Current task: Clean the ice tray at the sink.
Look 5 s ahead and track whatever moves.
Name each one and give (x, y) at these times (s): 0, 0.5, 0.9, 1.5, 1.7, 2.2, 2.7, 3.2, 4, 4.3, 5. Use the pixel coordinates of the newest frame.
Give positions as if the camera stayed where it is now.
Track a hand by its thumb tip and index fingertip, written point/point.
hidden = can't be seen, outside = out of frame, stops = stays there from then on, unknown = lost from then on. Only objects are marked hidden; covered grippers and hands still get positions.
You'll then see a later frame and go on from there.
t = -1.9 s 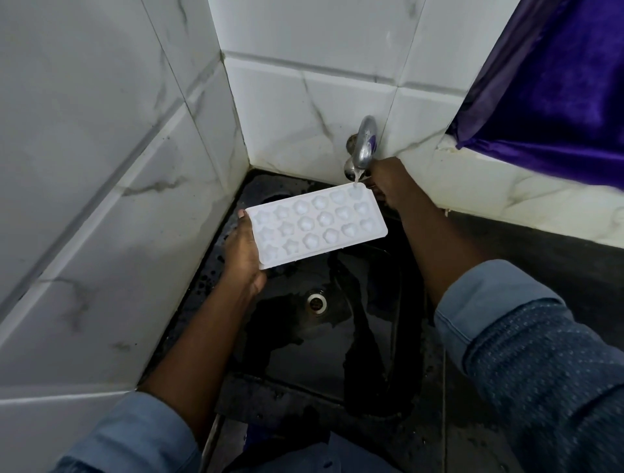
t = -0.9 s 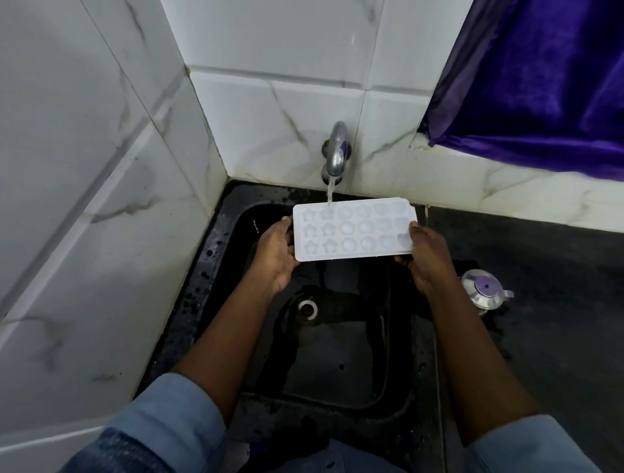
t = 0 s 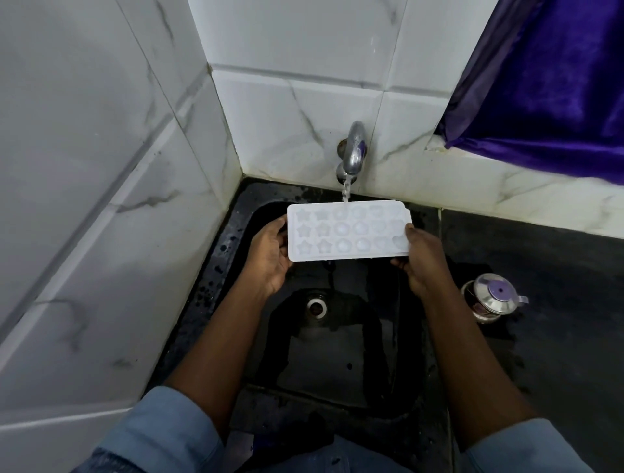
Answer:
white plastic ice tray: (349, 230) (299, 222) (298, 212) (349, 206) (366, 205) (381, 216) (339, 228) (300, 224) (343, 232) (336, 233) (321, 275)
left hand: (285, 222)/(298, 220) (241, 217)/(261, 212) (240, 207)/(256, 204) (294, 194)/(307, 195) (311, 192)/(321, 195) (324, 196)/(334, 198) (275, 214)/(290, 215) (239, 218)/(251, 215) (284, 224)/(295, 226) (275, 222)/(299, 224) (249, 266)/(294, 266)
right hand: (406, 226)/(395, 231) (355, 216)/(346, 220) (353, 206)/(343, 208) (404, 207)/(395, 210) (421, 210)/(412, 212) (438, 225)/(429, 226) (394, 230)/(385, 234) (356, 220)/(345, 221) (399, 222)/(390, 225) (395, 219)/(383, 225) (348, 259)/(372, 231)

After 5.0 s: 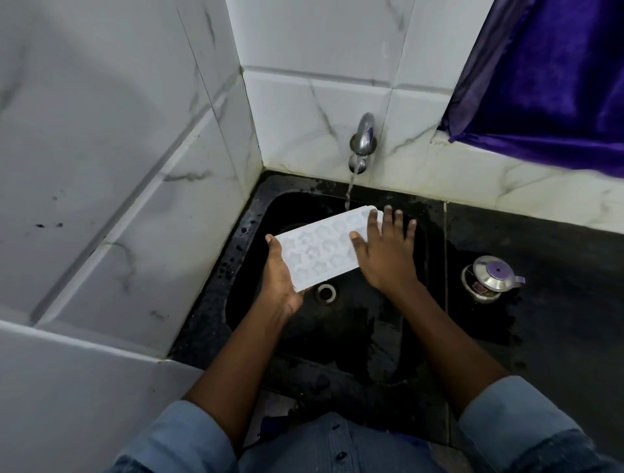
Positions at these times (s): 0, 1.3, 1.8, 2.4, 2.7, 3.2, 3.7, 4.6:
white plastic ice tray: (331, 247) (337, 248) (343, 243) (344, 244) (344, 244) (343, 242) (335, 236) (329, 237)
left hand: (269, 235)/(308, 239) (269, 233)/(311, 234) (278, 228)/(315, 230) (280, 227)/(318, 223) (281, 229)/(315, 226) (276, 234)/(310, 224) (267, 226)/(309, 230) (260, 229)/(301, 227)
right hand: (356, 233)/(378, 212) (307, 265)/(316, 223) (291, 273)/(299, 230) (296, 250)/(309, 213) (298, 246)/(300, 215) (290, 263)/(300, 223) (284, 284)/(292, 235) (333, 275)/(346, 237)

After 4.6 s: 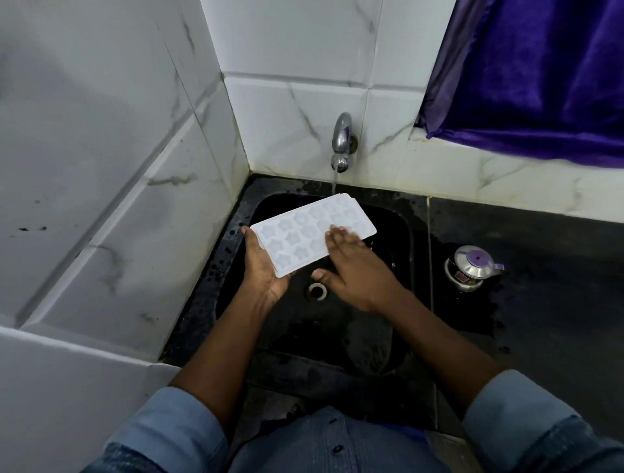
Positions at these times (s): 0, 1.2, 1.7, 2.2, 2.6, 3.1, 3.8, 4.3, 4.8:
white plastic ice tray: (313, 234) (318, 218) (339, 214) (342, 206) (323, 222) (307, 231) (323, 234) (328, 219) (332, 201)
left hand: (245, 228)/(285, 225) (254, 215)/(291, 215) (277, 207)/(314, 208) (282, 200)/(318, 203) (261, 217)/(300, 217) (245, 223)/(283, 222) (254, 216)/(287, 228) (271, 211)/(290, 207) (268, 179)/(278, 177)
right hand: (315, 269)/(329, 233) (313, 219)/(326, 188) (323, 214)/(340, 189) (319, 216)/(338, 187) (310, 240)/(325, 206) (317, 244)/(328, 211) (363, 210)/(357, 214) (385, 211)/(376, 207) (395, 194)/(394, 186)

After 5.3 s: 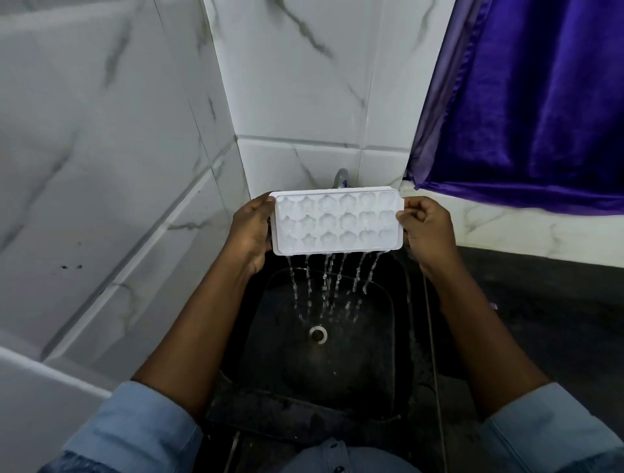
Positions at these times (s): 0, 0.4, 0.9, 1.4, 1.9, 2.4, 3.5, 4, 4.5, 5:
white plastic ice tray: (337, 221) (337, 197) (344, 163) (346, 135) (345, 135) (330, 191) (337, 267) (359, 249) (358, 246) (296, 248)
left hand: (275, 200)/(284, 196) (265, 173)/(275, 165) (260, 139)/(270, 126) (247, 117)/(253, 100) (245, 138)/(254, 115) (240, 189)/(252, 181) (276, 259)/(277, 249) (315, 248)/(317, 228) (316, 242)/(315, 223) (255, 251)/(257, 238)
right hand: (398, 215)/(399, 205) (407, 189)/(408, 175) (423, 157)/(427, 143) (435, 132)/(442, 119) (434, 140)/(443, 126) (416, 195)/(417, 176) (385, 244)/(389, 236) (393, 248)/(407, 230) (394, 251)/(403, 232) (336, 252)/(337, 233)

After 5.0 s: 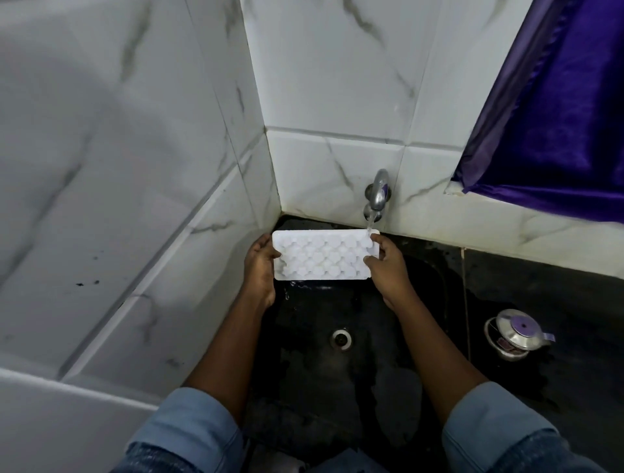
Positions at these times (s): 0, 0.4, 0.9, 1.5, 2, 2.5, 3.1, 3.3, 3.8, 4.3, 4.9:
white plastic ice tray: (325, 255) (336, 256) (393, 260) (330, 257) (371, 258) (400, 255) (422, 267) (402, 265) (335, 253) (329, 252) (314, 255)
left hand: (280, 256)/(283, 241) (294, 259)/(296, 242) (346, 255)/(348, 240) (282, 248)/(282, 241) (317, 249)/(310, 242) (345, 263)/(337, 246) (378, 232)/(371, 244) (357, 244)/(359, 244) (285, 268)/(288, 244) (296, 252)/(284, 248) (277, 284)/(258, 282)
right hand: (368, 261)/(371, 239) (383, 266)/(382, 245) (440, 277)/(444, 257) (373, 263)/(375, 243) (432, 249)/(439, 255) (456, 274)/(463, 258) (476, 273)/(477, 277) (454, 270)/(454, 276) (380, 246)/(390, 244) (379, 252)/(376, 244) (371, 214)/(375, 217)

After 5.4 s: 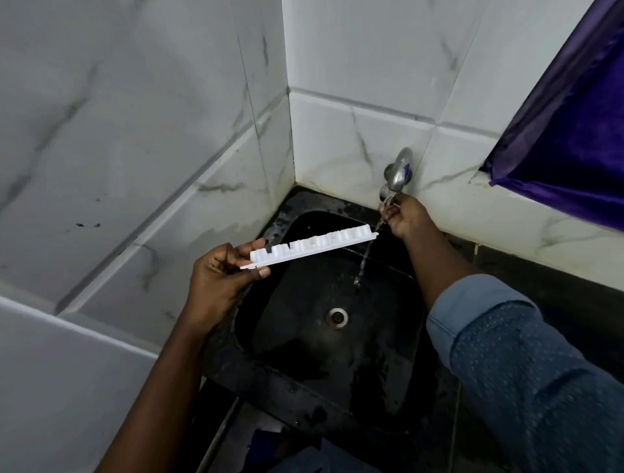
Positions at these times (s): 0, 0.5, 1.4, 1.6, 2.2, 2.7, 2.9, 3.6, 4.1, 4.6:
white plastic ice tray: (311, 247) (329, 269) (359, 286) (361, 284) (362, 286) (365, 286) (365, 287) (366, 278) (362, 297) (364, 301)
left hand: (265, 274)/(240, 272) (283, 289)/(256, 284) (299, 272)/(298, 253) (299, 273)/(299, 251) (296, 282)/(296, 250) (310, 267)/(302, 250) (312, 265)/(304, 253) (297, 253)/(309, 253) (295, 269)/(301, 262) (291, 296)/(295, 265)
right hand: (388, 195)/(387, 196) (395, 244)/(380, 262) (422, 291)/(431, 275) (428, 288)/(434, 275) (430, 297)/(444, 277) (437, 292)/(445, 280) (436, 293)/(444, 279) (429, 304)/(454, 265) (446, 287)/(433, 296) (431, 319)/(444, 300)

